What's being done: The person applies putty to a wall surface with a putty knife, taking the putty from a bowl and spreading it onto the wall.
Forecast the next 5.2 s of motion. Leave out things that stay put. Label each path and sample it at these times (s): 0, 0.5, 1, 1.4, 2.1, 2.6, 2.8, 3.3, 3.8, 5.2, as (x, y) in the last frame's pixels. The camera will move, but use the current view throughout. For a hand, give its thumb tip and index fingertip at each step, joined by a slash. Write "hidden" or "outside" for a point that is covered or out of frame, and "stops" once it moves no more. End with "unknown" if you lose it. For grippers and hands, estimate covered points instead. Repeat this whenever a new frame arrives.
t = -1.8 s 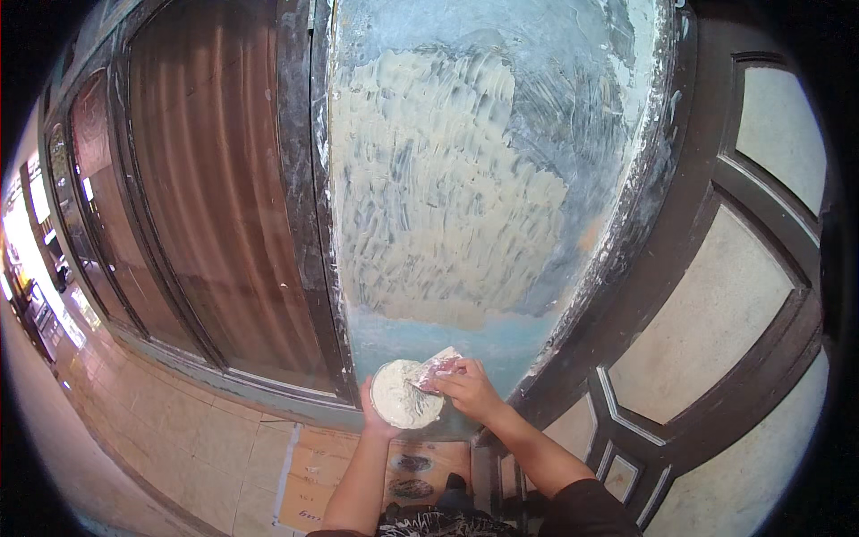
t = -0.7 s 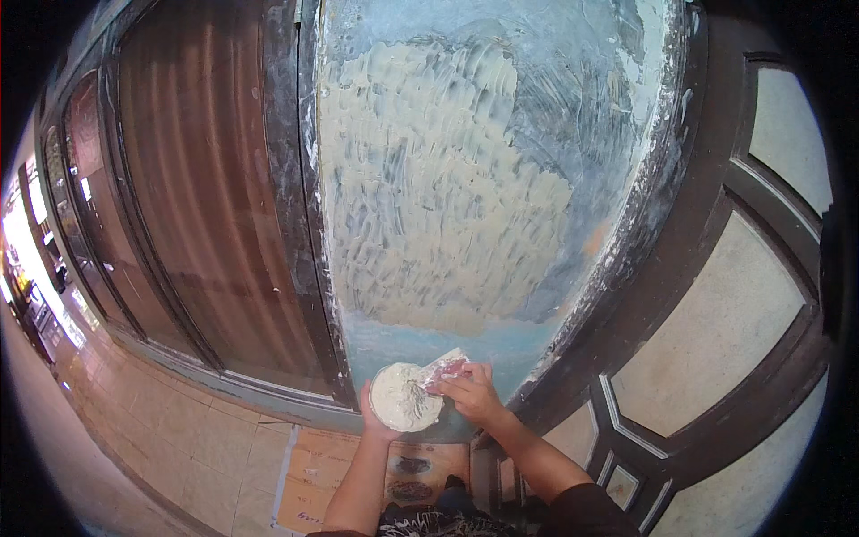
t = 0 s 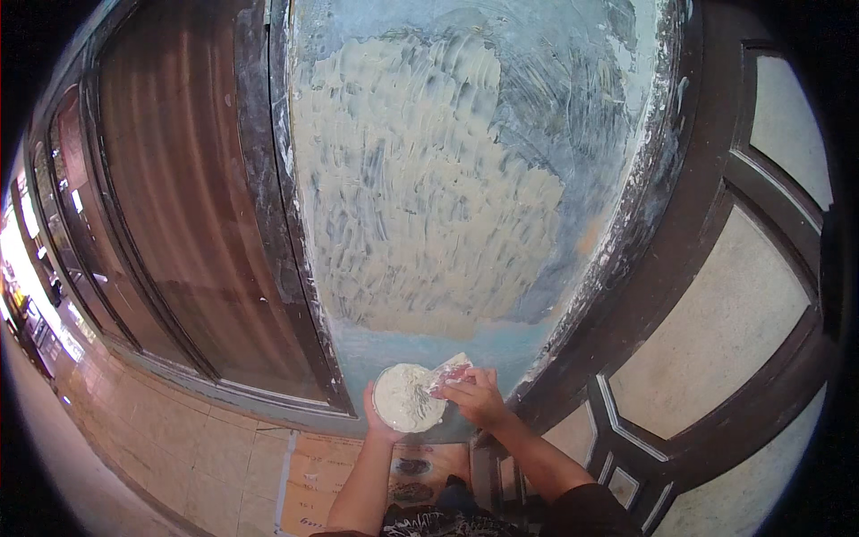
round bowl of white putty: (409, 399) (403, 399) (391, 396) (390, 397) (389, 398) (389, 399) (389, 402) (390, 393) (384, 389) (389, 395)
red putty knife: (448, 375) (479, 355) (500, 334) (498, 335) (500, 327) (497, 332) (501, 324) (438, 368) (436, 378) (427, 388)
left hand: (369, 380)/(407, 368) (361, 384)/(397, 371) (351, 382)/(386, 369) unknown
right hand: (458, 395)/(443, 388) (495, 361)/(491, 356) (512, 331)/(514, 322) (509, 331)/(511, 324) (511, 326)/(511, 319) (510, 330)/(511, 324) (512, 324)/(512, 318) (461, 377)/(446, 372) (448, 403)/(431, 400) (446, 408)/(428, 402)

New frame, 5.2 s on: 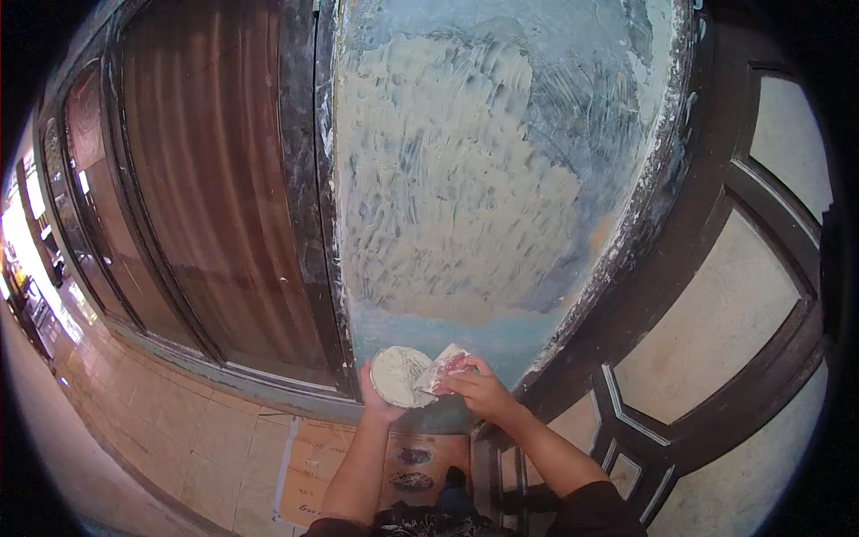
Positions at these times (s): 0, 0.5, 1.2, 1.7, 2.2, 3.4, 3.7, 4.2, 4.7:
round bowl of white putty: (404, 377) (409, 378) (411, 392) (384, 398) (387, 397) (383, 394) (381, 397) (377, 397) (385, 397)
red putty knife: (443, 369) (442, 370) (466, 361) (514, 318) (509, 314) (501, 320) (503, 322) (499, 327) (499, 329)
left hand: (363, 359)/(404, 349) (370, 358)/(412, 350) (371, 375)/(409, 364) (340, 388)/(378, 371) stops
right hand: (461, 389)/(444, 383) (454, 389)/(441, 384) (489, 367)/(479, 363) (526, 316)/(528, 308) (522, 311)/(524, 303) (514, 321)/(513, 315) (516, 318)/(516, 313) (513, 323)/(512, 316) (512, 326)/(510, 319)

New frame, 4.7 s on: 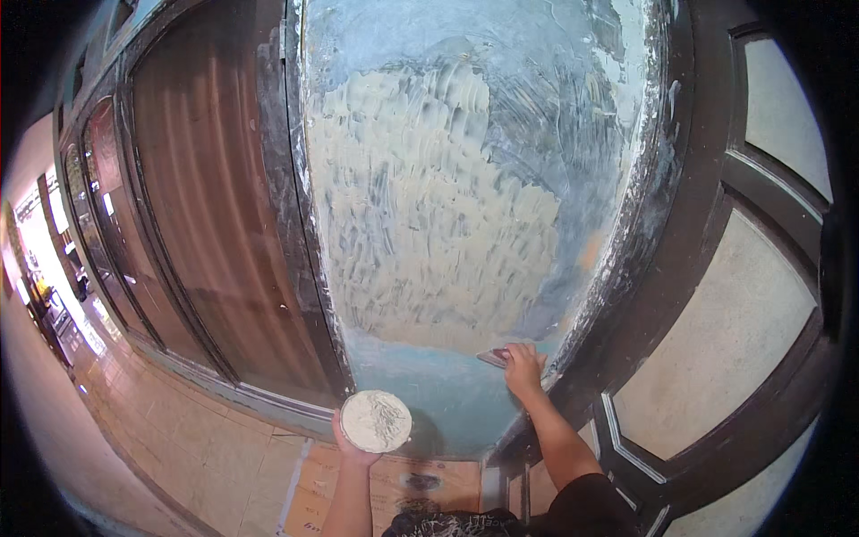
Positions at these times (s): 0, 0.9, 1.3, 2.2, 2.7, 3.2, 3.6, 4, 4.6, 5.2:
round bowl of white putty: (376, 422) (405, 404) (382, 367) (385, 289) (360, 260) (316, 251) (292, 257) (280, 259) (306, 264) (324, 261)
red putty knife: (495, 357) (464, 381) (480, 305) (443, 214) (401, 192) (343, 198) (316, 207) (311, 199) (351, 184) (559, 72)
left hand: (333, 410)/(366, 394) (355, 389)/(396, 372) (326, 357)/(382, 329) (318, 267)/(386, 244) (289, 241)/(358, 211) (257, 231)/(313, 204) (239, 237)/(288, 210) (228, 240)/(278, 210) (248, 242)/(306, 219) (257, 239)/(321, 212)
right hand: (509, 354)/(507, 347) (463, 363)/(466, 354) (487, 295)/(490, 287) (474, 243)/(456, 228) (452, 177)/(434, 179) (373, 222)/(365, 208) (337, 228)/(338, 217) (330, 225)/(333, 212) (399, 175)/(386, 169) (542, 41)/(556, 38)

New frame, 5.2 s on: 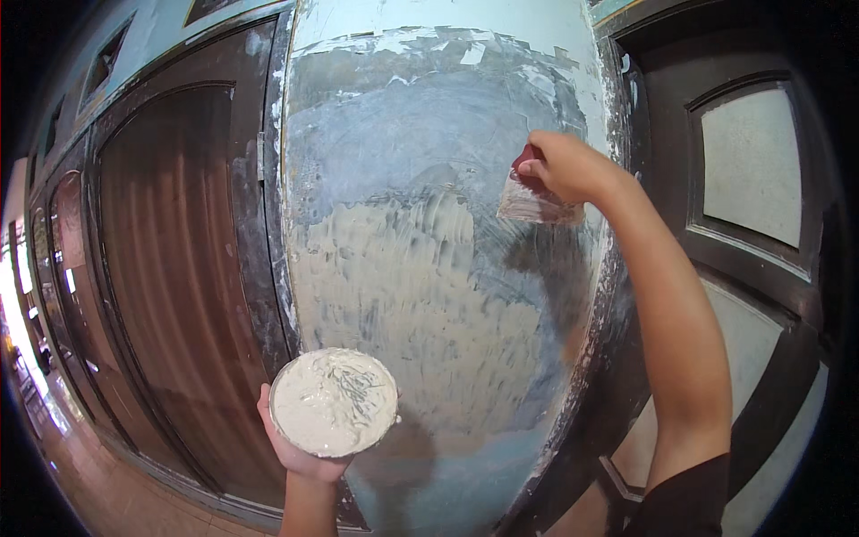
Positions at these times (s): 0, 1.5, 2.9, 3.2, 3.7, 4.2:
round bowl of white putty: (334, 403) (352, 435) (331, 436) (328, 436) stops
red putty knife: (536, 192) (499, 249) (502, 259) (501, 256) (497, 267) (502, 259)
left hand: (261, 384)/(323, 354) (286, 425)/(336, 394) (267, 427)/(311, 397) (265, 427)/(310, 396) (266, 425)/(310, 394) (258, 428)/(303, 396)
right hand: (521, 163)/(531, 155) (497, 226)/(508, 220) (498, 235)/(510, 231) (502, 232)/(513, 227) (495, 246)/(506, 239) (502, 238)/(512, 232)

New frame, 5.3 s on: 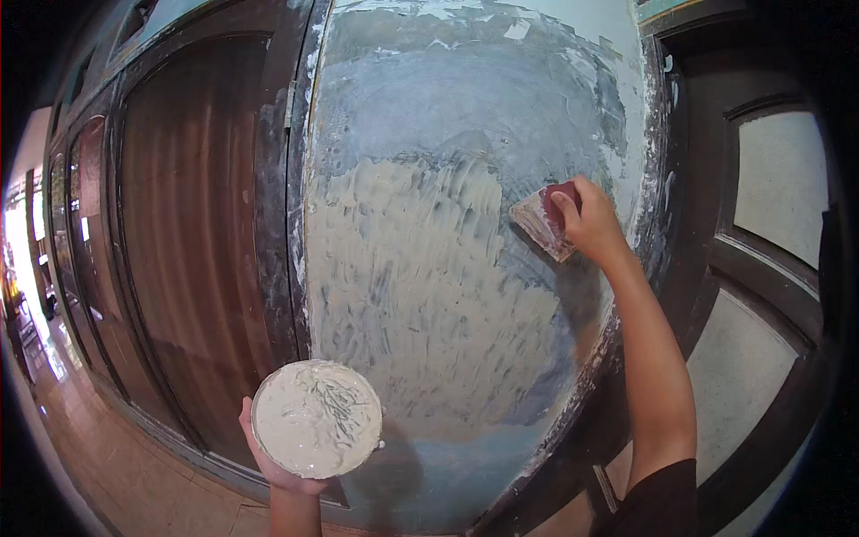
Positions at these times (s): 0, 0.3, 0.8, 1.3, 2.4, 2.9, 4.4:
round bowl of white putty: (317, 419) (333, 422) (341, 423) (350, 423) (363, 424) (356, 422) (343, 414)
red putty knife: (548, 219) (443, 305) (411, 389) (406, 391) (471, 298) (551, 259) (532, 238)
right hand: (552, 197)/(562, 198) (488, 303)/(477, 296) (443, 427)/(426, 421) (436, 428)/(420, 419) (512, 291)/(511, 285) (547, 242)/(561, 226) (531, 222)/(545, 211)

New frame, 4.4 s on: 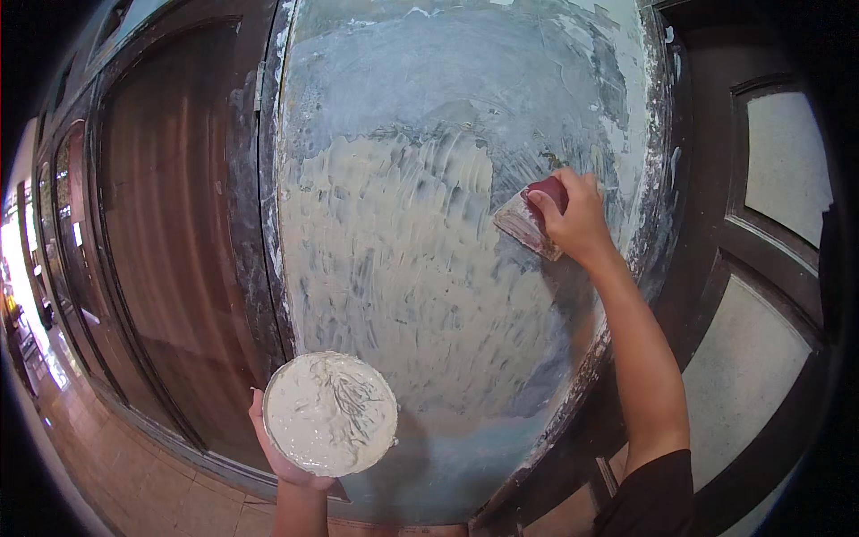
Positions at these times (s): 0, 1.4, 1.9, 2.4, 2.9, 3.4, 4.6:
round bowl of white putty: (330, 413) (340, 398) (360, 394) (380, 389) (383, 394) (389, 398) (396, 401)
red putty knife: (532, 217) (529, 250) (527, 255) (480, 285) (451, 345) (447, 345) (495, 280)
left hand: (254, 391)/(312, 361) (261, 375)/(321, 344) (278, 369)/(342, 338) (295, 364)/(363, 333) (297, 366)/(365, 334) (303, 370)/(371, 340) (317, 373)/(383, 346)
right hand: (531, 200)/(546, 188) (534, 228)/(547, 217) (530, 239)/(544, 228) (527, 282)/(505, 278) (473, 386)/(453, 381) (467, 378)/(453, 373) (536, 286)/(526, 278)

